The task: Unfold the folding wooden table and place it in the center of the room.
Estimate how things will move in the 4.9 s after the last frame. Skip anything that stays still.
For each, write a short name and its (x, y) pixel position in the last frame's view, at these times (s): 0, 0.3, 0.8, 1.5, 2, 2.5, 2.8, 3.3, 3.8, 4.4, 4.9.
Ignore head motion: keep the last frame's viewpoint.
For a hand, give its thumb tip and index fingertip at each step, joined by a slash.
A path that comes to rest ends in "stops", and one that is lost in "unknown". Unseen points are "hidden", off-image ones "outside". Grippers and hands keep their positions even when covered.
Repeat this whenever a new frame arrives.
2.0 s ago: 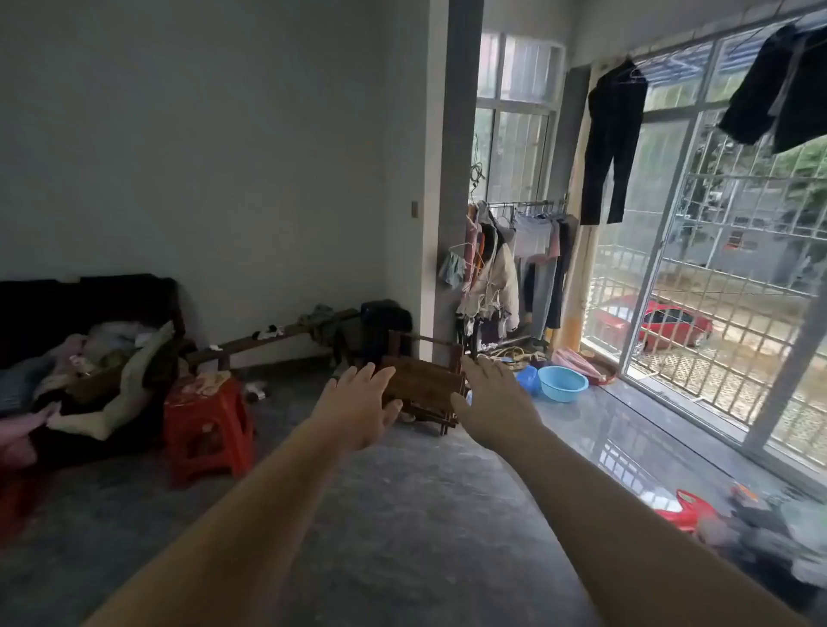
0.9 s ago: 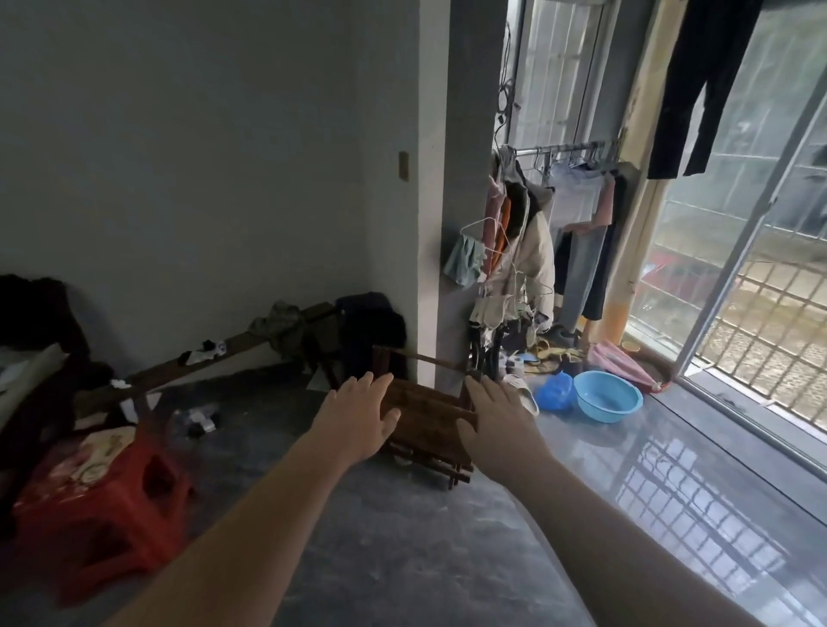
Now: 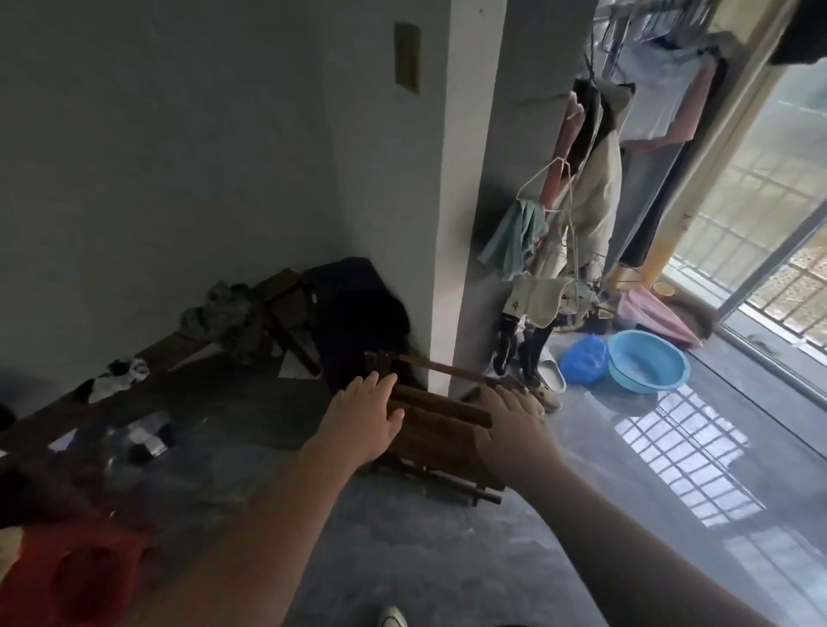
folding wooden table: (437, 433) (437, 433) (437, 433) (429, 435) (429, 451) (420, 443) (412, 449) (379, 529) outside outside outside
left hand: (402, 407)/(393, 368) (408, 367)/(404, 339) (418, 358)/(415, 337) (417, 378)/(421, 363) (412, 409)/(406, 405) (393, 405)/(388, 402) (380, 410)/(377, 407) (340, 521)/(338, 501) outside unknown
right hand: (474, 421)/(479, 382) (474, 377)/(480, 352) (467, 374)/(472, 357) (454, 387)/(454, 377) (446, 422)/(443, 421) (430, 412)/(428, 409) (423, 421)/(424, 418) (405, 515)/(416, 512) outside unknown

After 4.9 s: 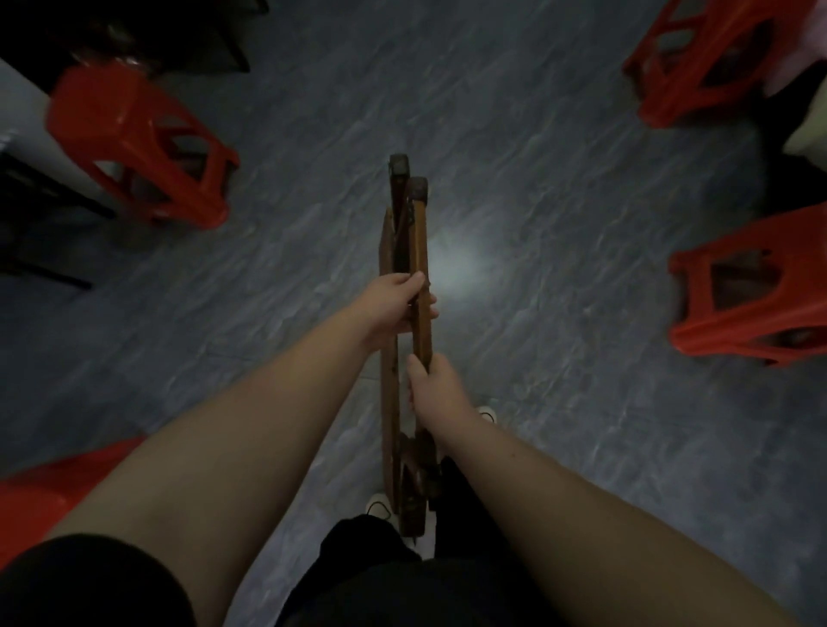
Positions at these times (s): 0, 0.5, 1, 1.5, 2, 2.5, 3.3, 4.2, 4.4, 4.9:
folding wooden table: (407, 346) (474, 303) (471, 301) (451, 315) (449, 320) (454, 314) (458, 291) (458, 291) (458, 291) (466, 291)
left hand: (421, 274)/(429, 290) (487, 220)/(493, 232) (480, 222)/(485, 231) (457, 243)/(463, 251) (455, 248)/(458, 258) (434, 291)/(435, 273) (412, 373)/(408, 345) (418, 426)/(409, 394) (428, 417)/(417, 385) (441, 400)/(432, 365)
right hand: (406, 352)/(407, 370) (467, 276)/(466, 289) (467, 272)/(465, 282) (445, 291)/(446, 298) (438, 295)/(439, 304) (448, 301)/(454, 302) (482, 386)/(490, 355) (462, 433)/(475, 405) (448, 421)/(466, 392) (440, 400)/(456, 373)

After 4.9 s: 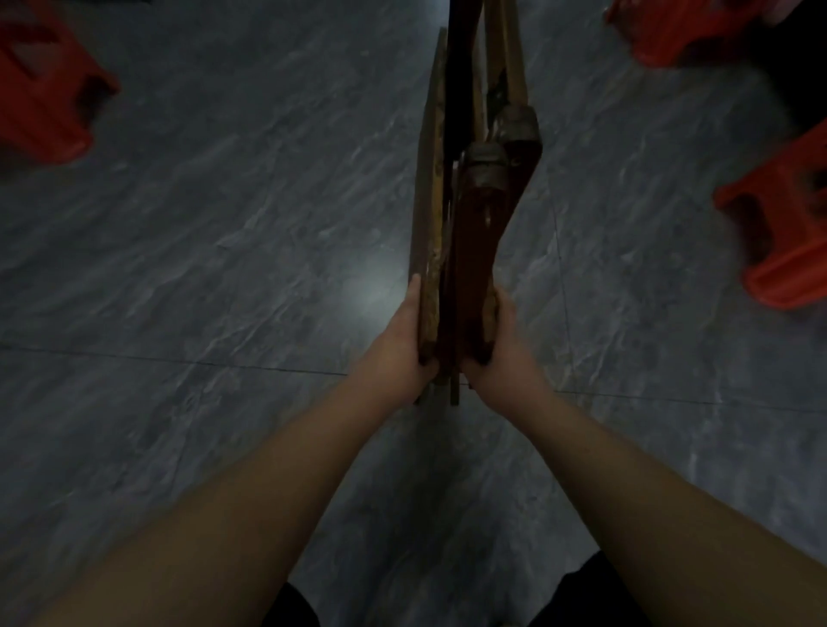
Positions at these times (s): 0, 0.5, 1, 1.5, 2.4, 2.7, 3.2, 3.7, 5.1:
folding wooden table: (463, 207) (456, 204) (457, 172) (465, 138) (461, 93) (461, 87) (482, 75) (534, 84) (532, 186)
left hand: (450, 347)/(427, 270) (395, 346)/(384, 259) (335, 330)/(326, 236) (243, 302)/(257, 191) (110, 222)/(179, 68) (179, 212)/(242, 36) (226, 212)/(290, 15) (391, 228)/(443, 34) (476, 365)/(501, 259)
right hand: (449, 341)/(483, 275) (519, 349)/(542, 268) (602, 345)/(620, 241) (703, 322)/(705, 198) (792, 258)/(755, 100) (735, 226)/(694, 60) (802, 202)/(764, 8) (723, 278)/(726, 92) (620, 380)/(634, 280)

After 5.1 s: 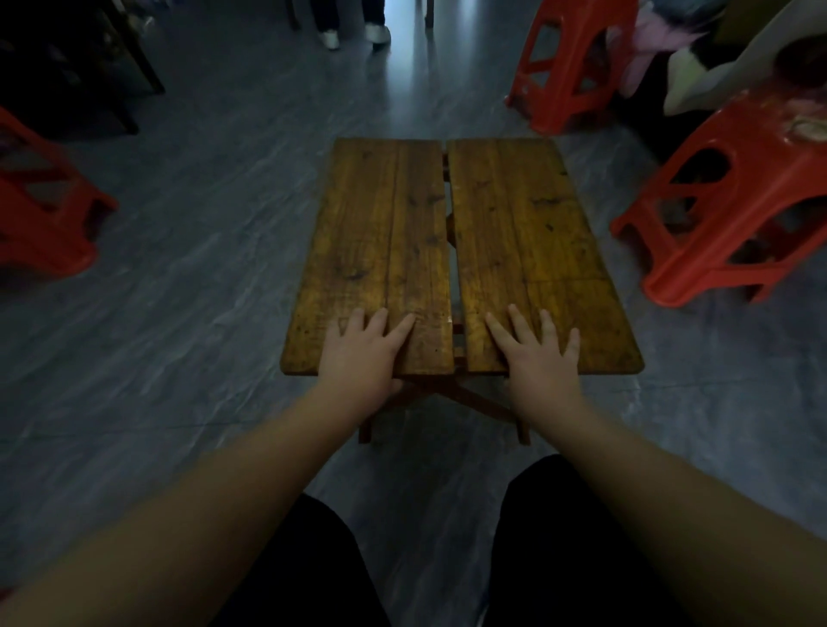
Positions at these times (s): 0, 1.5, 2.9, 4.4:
folding wooden table: (452, 246) (454, 241) (445, 253) (373, 191)
left hand: (409, 372)/(413, 304) (447, 360)/(425, 306) (399, 356)/(423, 288) (313, 265)/(337, 209)
right hand: (501, 367)/(492, 305) (477, 362)/(495, 315) (509, 371)/(489, 304) (403, 259)/(394, 209)

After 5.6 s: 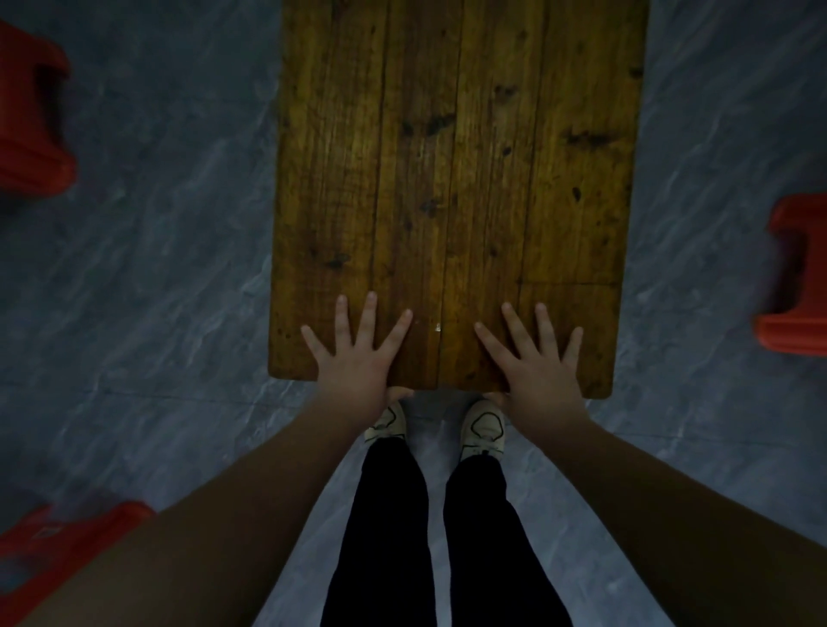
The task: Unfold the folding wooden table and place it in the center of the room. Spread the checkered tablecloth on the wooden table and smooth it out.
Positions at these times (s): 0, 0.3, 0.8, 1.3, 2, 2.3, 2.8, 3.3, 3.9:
folding wooden table: (452, 181) (452, 175) (434, 182) stops
left hand: (418, 387)/(405, 306) (416, 397)/(406, 315) (400, 260)/(395, 180) (399, 262)/(405, 173) (11, 136)/outside unknown
right hand: (481, 394)/(481, 322) (476, 397)/(481, 327) (492, 266)/(515, 204) (480, 251)/(507, 172) (535, 172)/(573, 59) unknown

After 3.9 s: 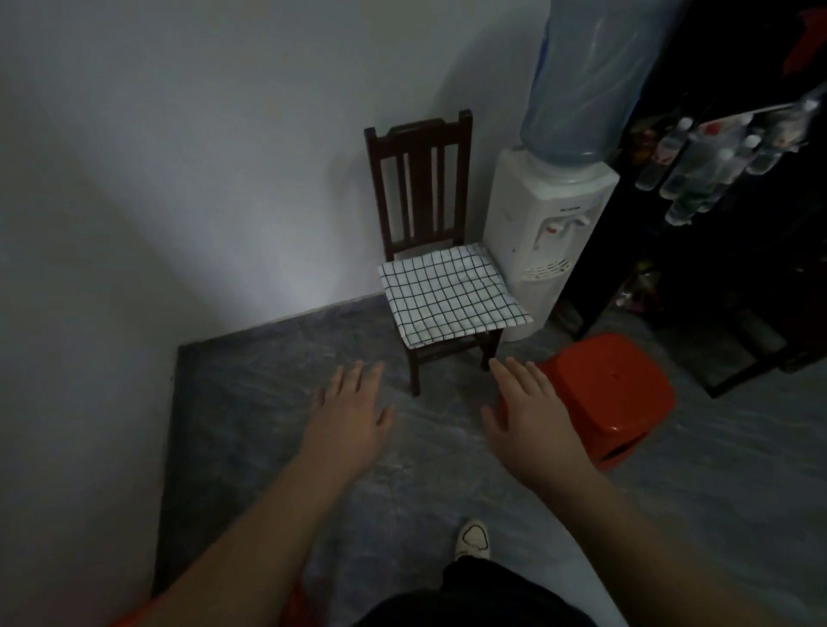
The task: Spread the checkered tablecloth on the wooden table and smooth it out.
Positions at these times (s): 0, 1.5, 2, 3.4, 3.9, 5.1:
white checkered tablecloth: (450, 293) (450, 293) (446, 272) outside outside hidden
left hand: (391, 400)/(375, 353) (421, 348)/(430, 320) (412, 292)/(420, 287) outside outside unknown
right hand: (484, 406)/(497, 356) (465, 341)/(452, 317) (464, 298)/(456, 292) outside outside unknown

